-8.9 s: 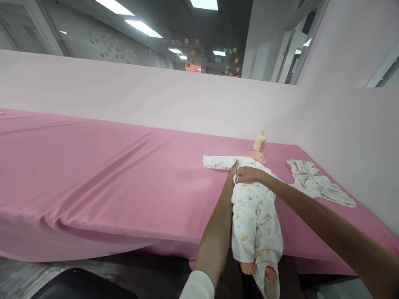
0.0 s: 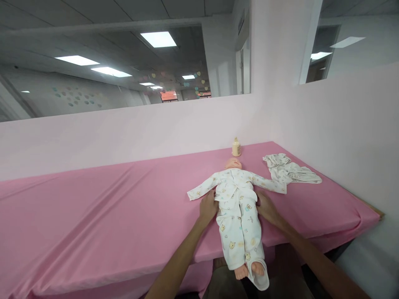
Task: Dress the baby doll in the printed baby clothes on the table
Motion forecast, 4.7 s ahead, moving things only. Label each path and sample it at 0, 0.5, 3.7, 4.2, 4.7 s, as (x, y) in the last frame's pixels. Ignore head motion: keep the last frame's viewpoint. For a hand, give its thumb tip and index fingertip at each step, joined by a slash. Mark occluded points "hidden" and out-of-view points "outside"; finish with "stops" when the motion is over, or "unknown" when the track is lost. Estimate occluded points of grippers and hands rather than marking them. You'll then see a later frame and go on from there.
left hand: (215, 198)/(218, 195) (216, 205)/(213, 207) (221, 178)/(226, 181) (224, 180)/(228, 182) (225, 180)/(229, 183)
right hand: (252, 203)/(251, 200) (258, 201)/(261, 205) unknown

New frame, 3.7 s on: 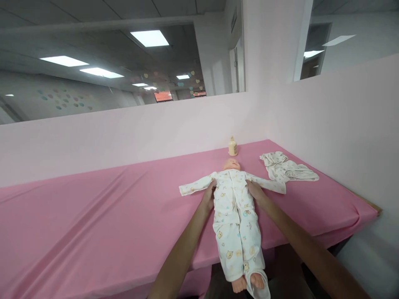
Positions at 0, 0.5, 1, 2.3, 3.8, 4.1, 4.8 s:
left hand: (217, 179)/(223, 182) (221, 181)/(225, 183) (221, 181)/(225, 184) (228, 172)/(233, 173) (236, 181)/(234, 181) (231, 179)/(232, 179) (232, 182)/(233, 183)

